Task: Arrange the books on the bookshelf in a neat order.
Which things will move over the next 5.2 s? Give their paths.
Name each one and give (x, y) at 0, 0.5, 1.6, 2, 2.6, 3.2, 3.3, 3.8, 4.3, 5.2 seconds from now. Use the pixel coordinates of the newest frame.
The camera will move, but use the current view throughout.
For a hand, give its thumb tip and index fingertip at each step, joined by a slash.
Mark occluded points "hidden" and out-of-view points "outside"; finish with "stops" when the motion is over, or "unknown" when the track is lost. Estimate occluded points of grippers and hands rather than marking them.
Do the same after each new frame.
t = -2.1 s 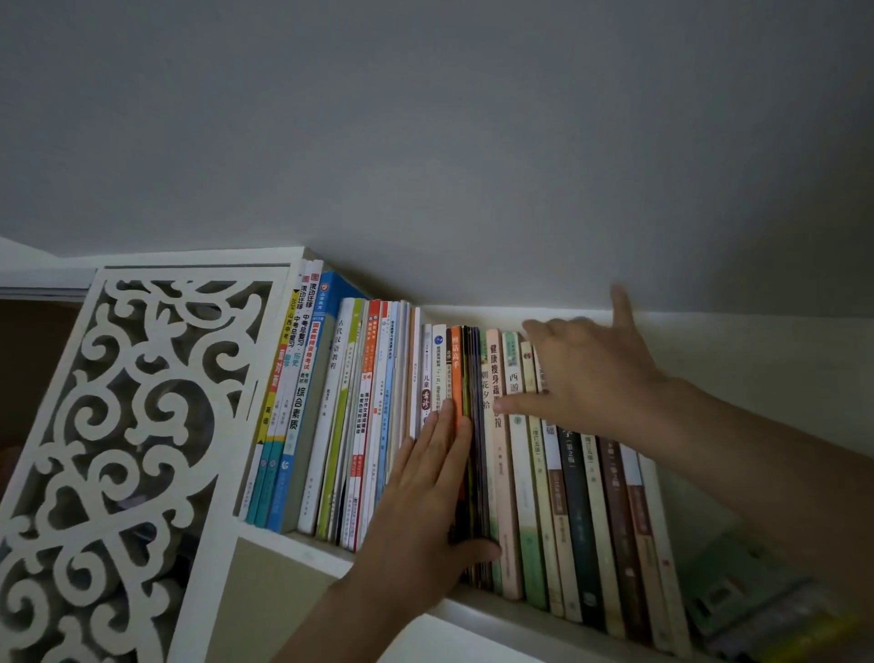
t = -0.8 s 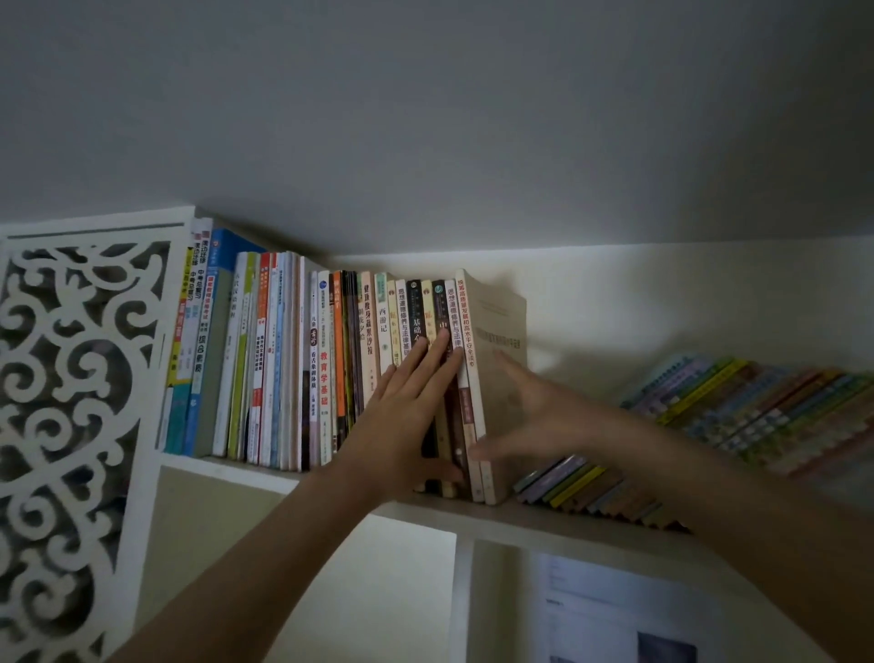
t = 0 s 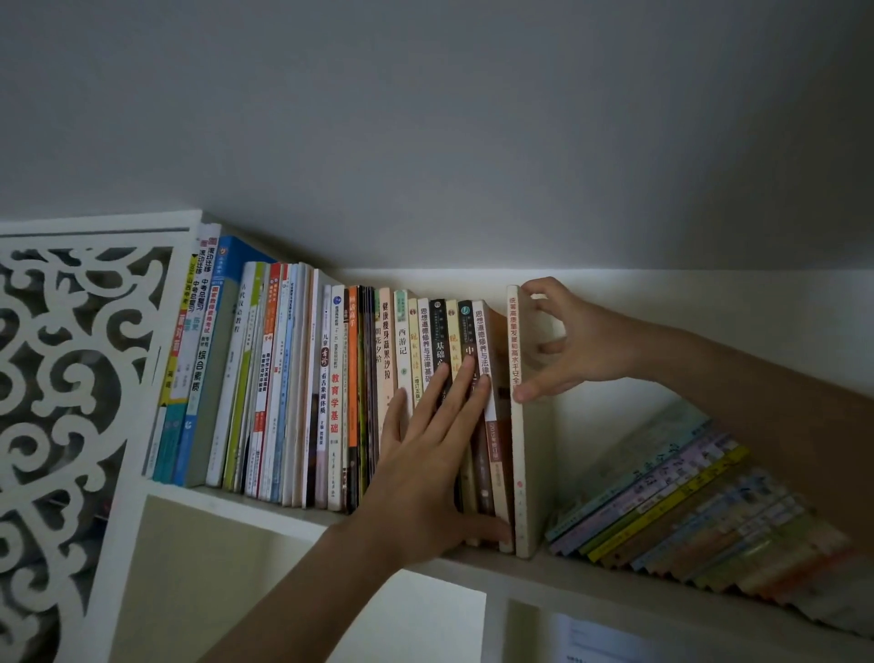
cream book with red title: (523, 421) (530, 401) (269, 399) (313, 406) (339, 388) (403, 386) (405, 394) (416, 409) stops
bunch of cream, black and brown textbooks: (457, 355) (457, 355) (460, 423) (466, 423) (489, 422) (480, 424) (482, 424) (481, 421) (474, 421) (468, 422)
left hand: (520, 520)/(481, 367) (527, 461)/(519, 419) (228, 451)/(193, 395) (268, 469)/(239, 398) (296, 425)/(279, 364) (404, 443)/(390, 404) (424, 442)/(399, 402) (417, 475)/(411, 362) (434, 484)/(423, 364) (451, 494)/(416, 360)
right hand: (521, 397)/(509, 301) (524, 395)/(515, 288) (391, 353)/(410, 298) (412, 354)/(417, 304) (443, 347)/(456, 297) (418, 354)/(433, 295) (421, 356)/(437, 285) (501, 466)/(495, 365) (481, 471)/(489, 363) (485, 469)/(497, 332)

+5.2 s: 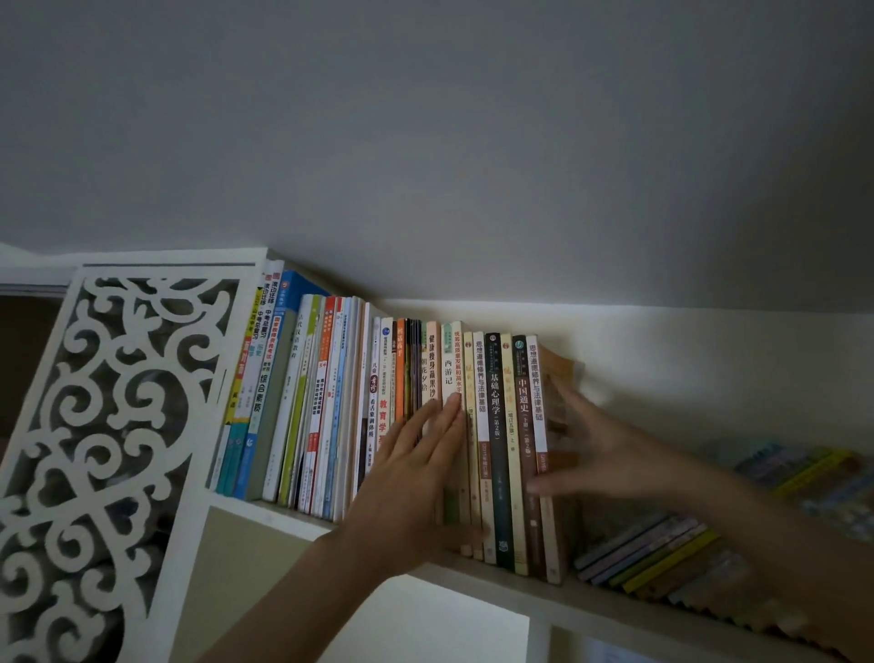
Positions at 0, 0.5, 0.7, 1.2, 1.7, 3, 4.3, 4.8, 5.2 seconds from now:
bunch of cream, black and brown textbooks: (509, 451) (516, 434) stops
bunch of thin colorful books: (710, 547) (710, 547) (710, 547) outside outside (765, 486) (722, 512) (873, 534) (873, 534)
left hand: (493, 519)/(463, 392) (497, 543)/(464, 401) (625, 542)/(591, 413) outside/(714, 454) outside/(711, 448) (734, 547)/(630, 403) (702, 421)/(668, 364) outside outside
right hand: (527, 497)/(536, 366) (526, 449)/(532, 340) (558, 432)/(543, 410) outside outside (661, 452)/(669, 383) (670, 588)/(687, 435) outside outside

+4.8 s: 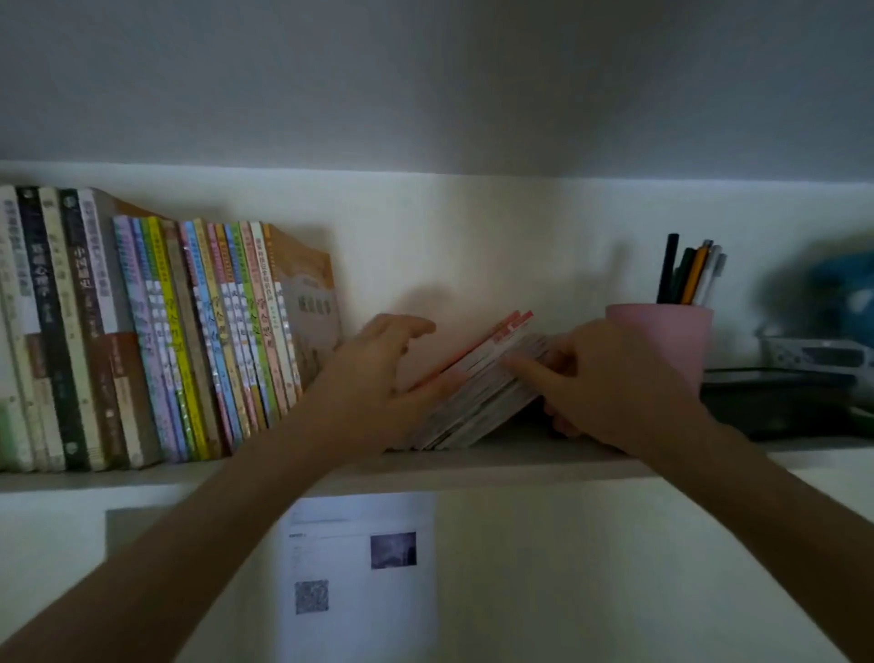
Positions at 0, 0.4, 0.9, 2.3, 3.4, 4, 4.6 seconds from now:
bunch of white and red magazines: (471, 387) (477, 351) (360, 353) (337, 357) (338, 356) (347, 363) (336, 378)
left hand: (461, 368)/(441, 314) (463, 381)/(447, 316) (351, 353)/(333, 294) (305, 348)/(286, 209) (344, 420)/(290, 270) (374, 422)/(364, 298) (234, 411)/(204, 301)
right hand: (504, 353)/(538, 392) (465, 379)/(482, 327) (353, 367)/(365, 280) (312, 433)/(359, 283) (340, 412)/(348, 332) (351, 434)/(349, 336) (302, 354)/(340, 233)

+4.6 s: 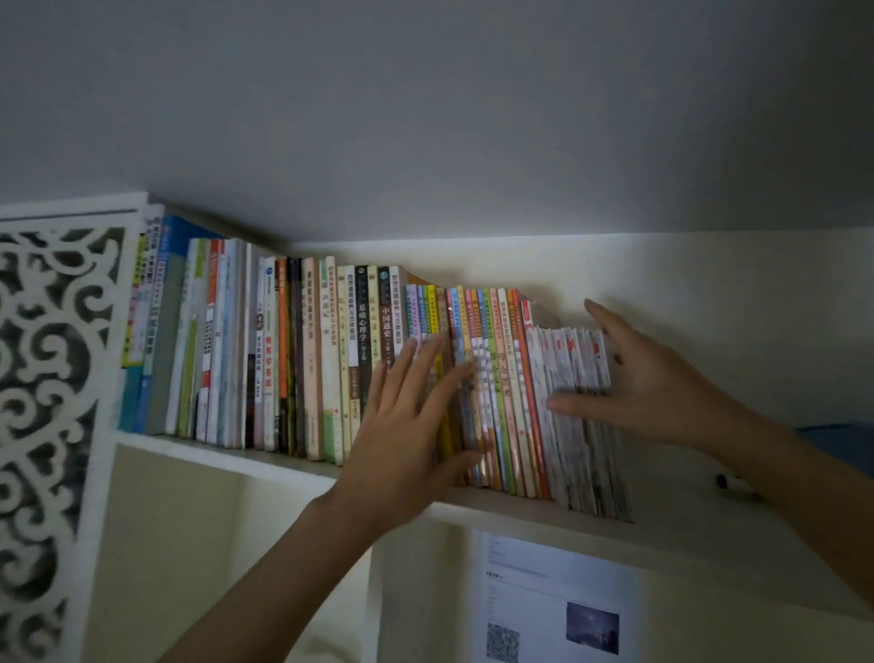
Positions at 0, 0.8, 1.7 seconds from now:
left hand: (488, 450)/(469, 353) (372, 445)/(332, 347) (270, 430)/(229, 337)
right hand: (549, 408)/(579, 298) (387, 386)/(393, 257) (292, 399)/(280, 278)

